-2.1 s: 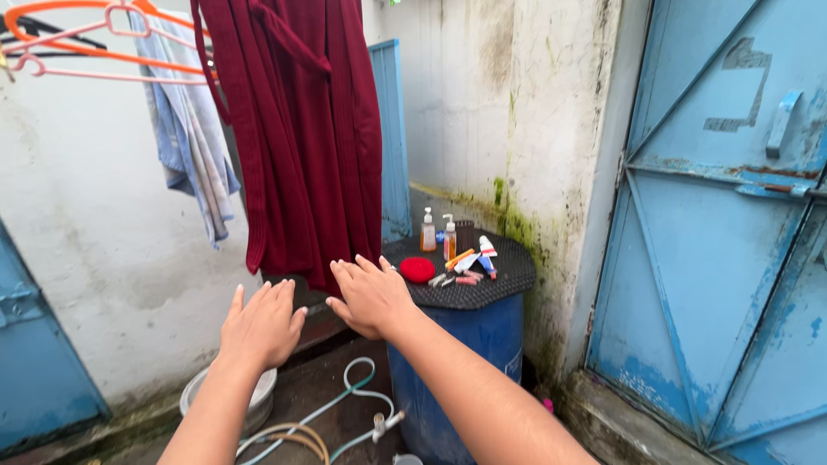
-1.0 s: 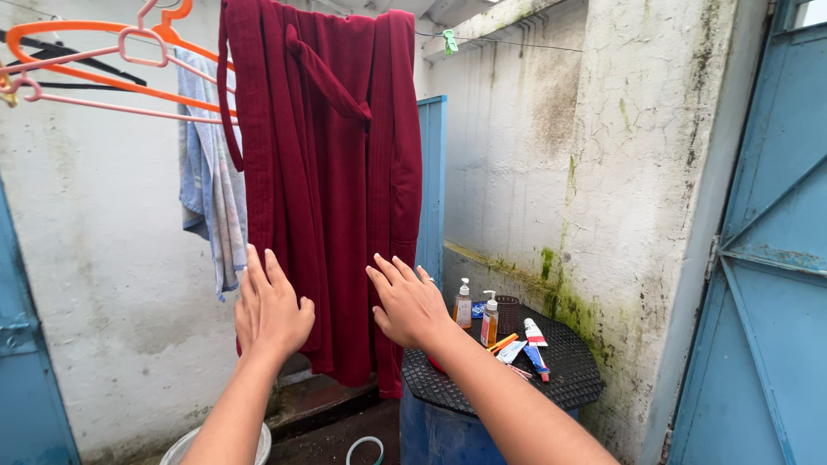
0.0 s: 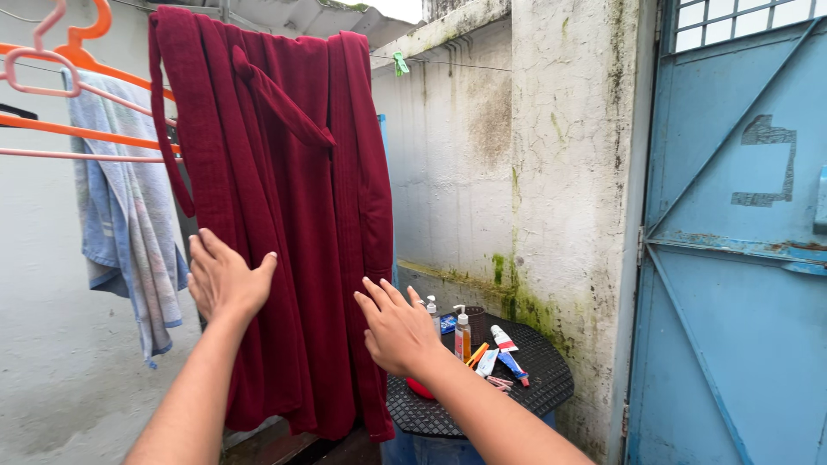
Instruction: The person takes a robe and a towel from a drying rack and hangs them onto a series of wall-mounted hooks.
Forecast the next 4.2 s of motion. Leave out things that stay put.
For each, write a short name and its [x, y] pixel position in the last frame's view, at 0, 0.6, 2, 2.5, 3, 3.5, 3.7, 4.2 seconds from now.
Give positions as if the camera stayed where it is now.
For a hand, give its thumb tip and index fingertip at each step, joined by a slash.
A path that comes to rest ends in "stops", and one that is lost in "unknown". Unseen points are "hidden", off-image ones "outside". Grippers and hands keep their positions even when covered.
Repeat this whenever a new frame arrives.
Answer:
maroon bathrobe: [284, 220] [309, 230] [336, 343] [306, 463] outside outside outside outside
left hand: [271, 255]/[196, 229] [265, 297]/[249, 257] [262, 279]/[256, 254] [260, 317]/[277, 294] [226, 318]/[261, 296] outside outside outside/[182, 428]
right hand: [370, 333]/[361, 292] [316, 282]/[323, 248] [318, 446]/[294, 415] [361, 397]/[358, 396] [280, 353]/[293, 356] [343, 431]/[339, 431] [361, 364]/[350, 385] [339, 328]/[319, 336]

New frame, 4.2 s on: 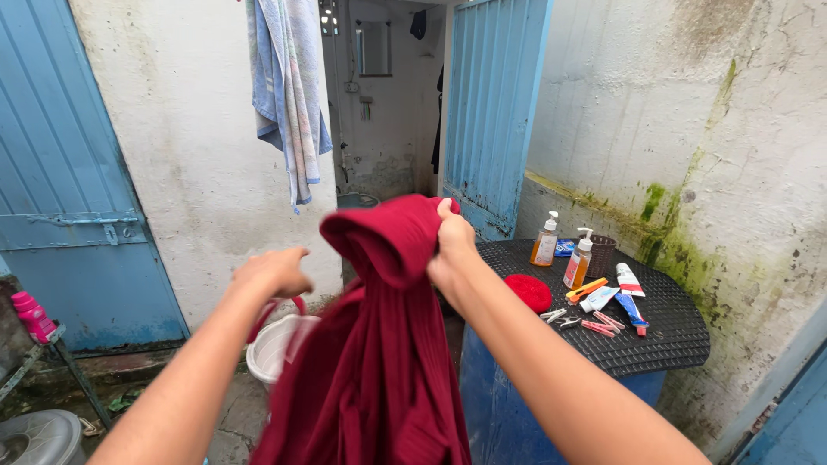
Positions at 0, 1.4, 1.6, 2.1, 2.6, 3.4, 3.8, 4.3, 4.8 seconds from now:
maroon bathrobe: [381, 355] [298, 340] [258, 334] [214, 318] [250, 263] [304, 199] [320, 186] [348, 175] [358, 172]
left hand: [305, 298]/[302, 252] [281, 271]/[294, 275] [262, 237]/[276, 248] [236, 209]/[239, 213] [259, 159]/[257, 155] [309, 134]/[321, 142] [333, 130]/[338, 135] [359, 122]/[361, 127] [362, 122]/[363, 128]
right hand: [446, 202]/[425, 205] [341, 222]/[346, 230] [285, 217]/[291, 223] [251, 202]/[250, 226] [282, 160]/[275, 166] [317, 135]/[316, 141] [336, 124]/[337, 130] [364, 123]/[360, 127] [363, 117]/[368, 122]

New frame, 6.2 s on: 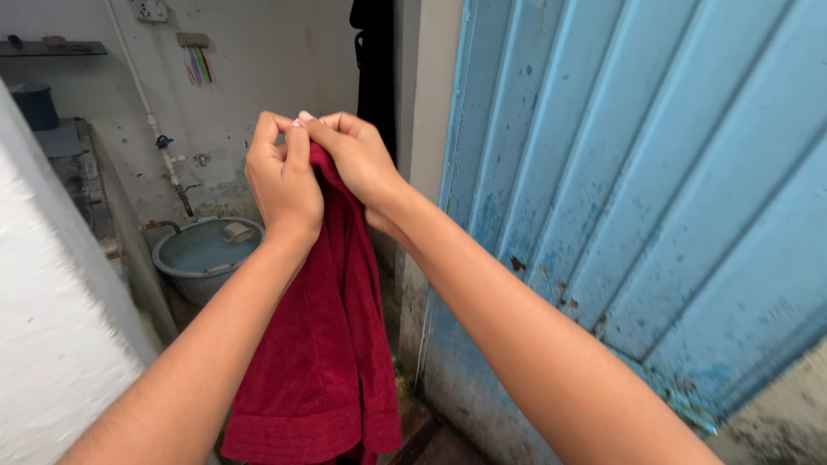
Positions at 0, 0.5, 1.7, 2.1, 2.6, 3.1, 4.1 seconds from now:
maroon bathrobe: [323, 329] [387, 263] [382, 155] [369, 112] [373, 86] [350, 51] outside
left hand: [296, 122]/[295, 145] [358, 107]/[360, 120] [379, 50]/[382, 58] [380, 12]/[385, 22] outside outside outside
right hand: [305, 116]/[307, 141] [373, 109]/[370, 127] [388, 37]/[392, 44] outside/[388, 8] outside/[381, 3] outside outside

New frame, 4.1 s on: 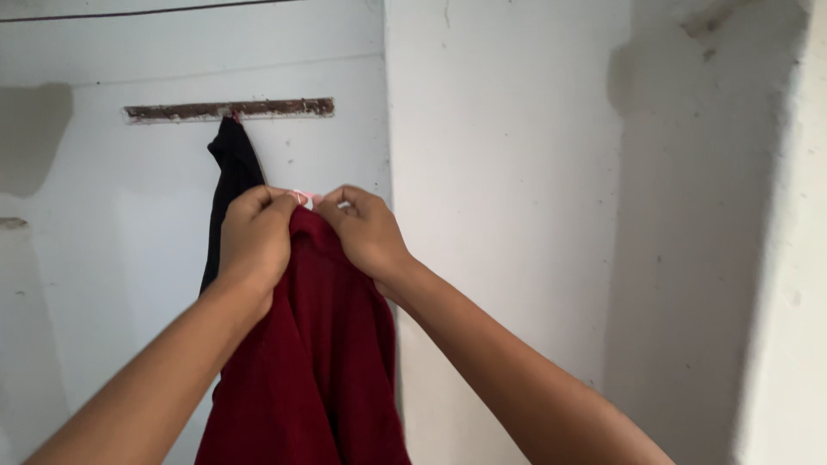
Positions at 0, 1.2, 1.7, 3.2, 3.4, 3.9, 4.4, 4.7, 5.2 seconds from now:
maroon bathrobe: [317, 355] [303, 231] [313, 234] [325, 282] [332, 304] stops
left hand: [290, 195]/[307, 206] [240, 101]/[244, 82] [245, 114]/[250, 91] [247, 209]/[251, 183] [263, 244]/[268, 226] [263, 298]/[267, 282] [260, 345]/[266, 314] [250, 391]/[254, 354] outside
right hand: [320, 198]/[314, 217] [246, 99]/[247, 99] [246, 105]/[249, 106] [253, 199]/[252, 168] [264, 237]/[261, 207] [261, 292]/[265, 253] [284, 376]/[281, 319] [268, 422]/[265, 364] outside/[295, 428]

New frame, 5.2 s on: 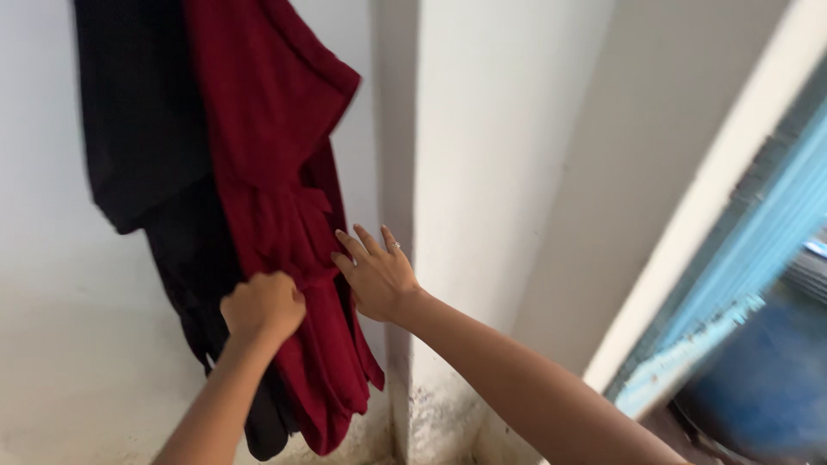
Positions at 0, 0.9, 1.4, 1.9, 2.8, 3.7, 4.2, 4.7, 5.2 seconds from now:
left hand: [298, 303]/[283, 305] [696, 326]/[715, 311] outside outside outside outside outside outside outside
right hand: [355, 290]/[338, 254] [807, 332]/[783, 313] outside outside outside outside outside outside outside

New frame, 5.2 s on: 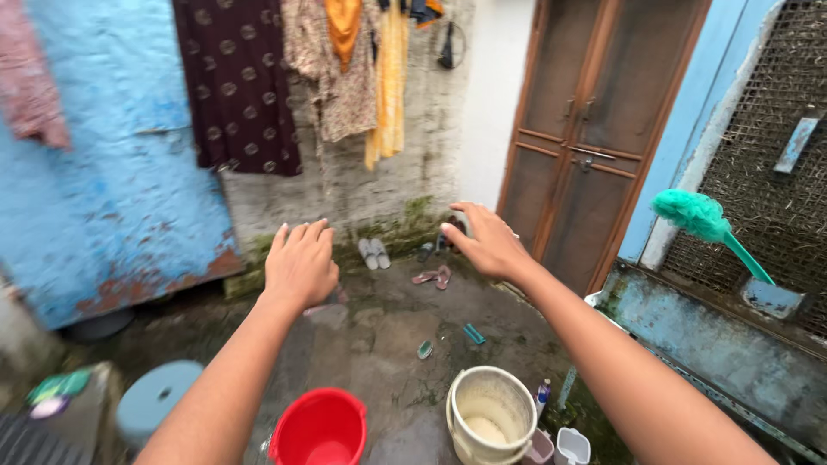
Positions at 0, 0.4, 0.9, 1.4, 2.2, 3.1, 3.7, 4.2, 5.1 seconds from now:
left hand: [330, 267]/[330, 236] [357, 194]/[353, 172] [376, 158]/[373, 142] [342, 135]/[337, 124] [190, 136]/[171, 118] [229, 170]/[208, 160] [387, 173]/[387, 153] [484, 182]/[500, 159] [634, 185]/[773, 99]
right hand: [446, 228]/[455, 206] [429, 183]/[437, 162] [429, 134]/[431, 121] [370, 116]/[371, 107] [190, 101]/[174, 96] [211, 138]/[169, 126] [366, 151]/[351, 123] [462, 146]/[457, 125] [500, 166]/[527, 108]

